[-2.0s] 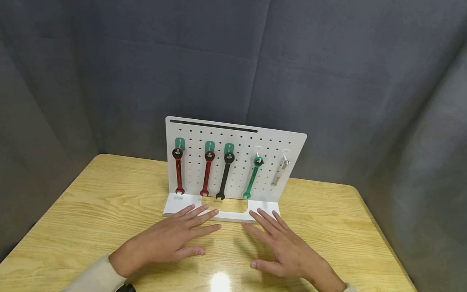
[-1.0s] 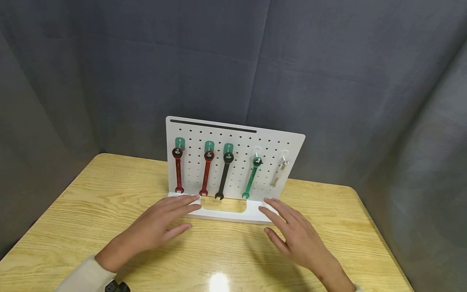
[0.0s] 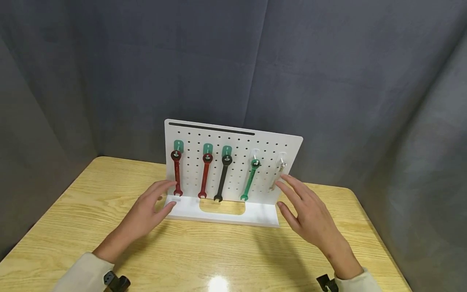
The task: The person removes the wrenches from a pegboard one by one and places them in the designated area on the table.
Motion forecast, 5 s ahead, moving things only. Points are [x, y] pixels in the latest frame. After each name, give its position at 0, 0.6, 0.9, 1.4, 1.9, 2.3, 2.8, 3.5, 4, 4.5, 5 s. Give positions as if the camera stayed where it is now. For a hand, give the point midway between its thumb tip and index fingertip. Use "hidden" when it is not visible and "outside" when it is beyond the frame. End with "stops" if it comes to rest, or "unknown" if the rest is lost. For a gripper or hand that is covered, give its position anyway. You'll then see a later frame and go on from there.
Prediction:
red combination wrench: [177, 174] [177, 174] [177, 174] [177, 174] [178, 174] [177, 176] [177, 178] [177, 183] [176, 184] [175, 184] [172, 189]
left hand: [180, 190] [178, 184] [178, 180] [181, 177] [183, 178] [183, 178] [183, 181] [182, 184] [181, 185] [180, 184] [178, 190]
right hand: [276, 190] [285, 165] [287, 154] [294, 139] [292, 141] stops

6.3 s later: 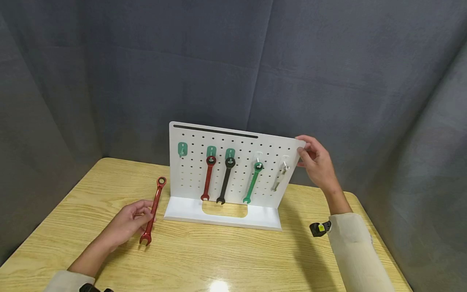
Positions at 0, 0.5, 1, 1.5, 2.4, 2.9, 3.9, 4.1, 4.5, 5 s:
left hand: [162, 205] [163, 211] [163, 212] [165, 211] [174, 203] [197, 189] [209, 180] [211, 181] [209, 185] [210, 189]

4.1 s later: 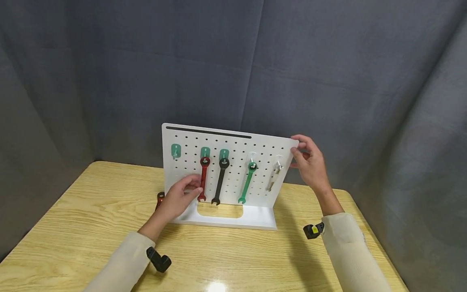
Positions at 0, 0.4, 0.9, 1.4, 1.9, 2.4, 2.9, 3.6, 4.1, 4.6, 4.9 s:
red combination wrench: [204, 180] [202, 182] [201, 185] [202, 187] [200, 187] [203, 189] stops
left hand: [205, 182] [204, 186] [204, 190] [205, 190] [204, 191] [206, 192] stops

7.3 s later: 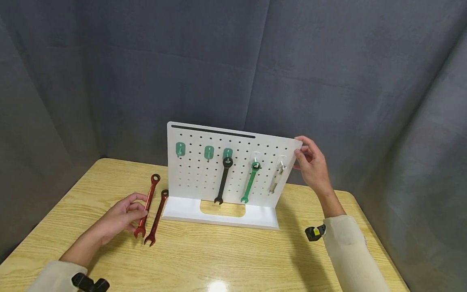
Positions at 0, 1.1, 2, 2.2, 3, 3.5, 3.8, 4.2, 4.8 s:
left hand: [155, 202] [154, 209] [155, 211] [156, 210] [168, 200] [188, 193] [202, 192] [217, 192] [225, 189]

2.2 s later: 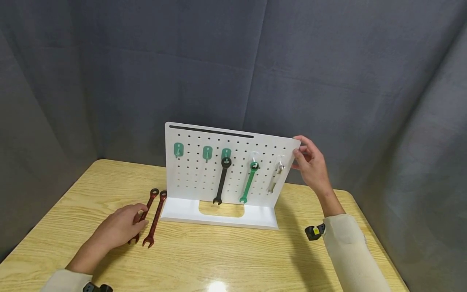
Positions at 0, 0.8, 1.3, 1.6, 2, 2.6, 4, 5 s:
black combination wrench: [222, 181] [222, 181] [222, 181] [222, 181] [222, 181] [222, 181] [223, 190] [222, 192]
left hand: [154, 212] [167, 201] [186, 194] [201, 192] [216, 192] [224, 189] [229, 197] [228, 200]

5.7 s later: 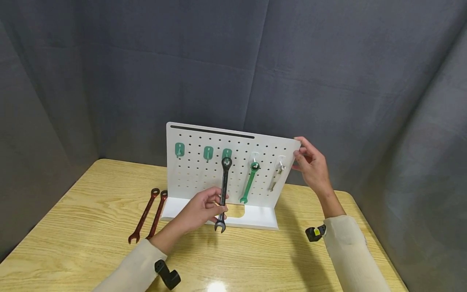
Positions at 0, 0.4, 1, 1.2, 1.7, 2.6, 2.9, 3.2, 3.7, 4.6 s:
black combination wrench: [223, 194] [225, 195] [222, 196] [216, 197] [204, 201] [170, 201] [157, 203] [146, 202] [136, 203] [128, 208]
left hand: [229, 200] [231, 200] [228, 203] [223, 204] [211, 207] [177, 204] [167, 203] [156, 202] [146, 204] [137, 208]

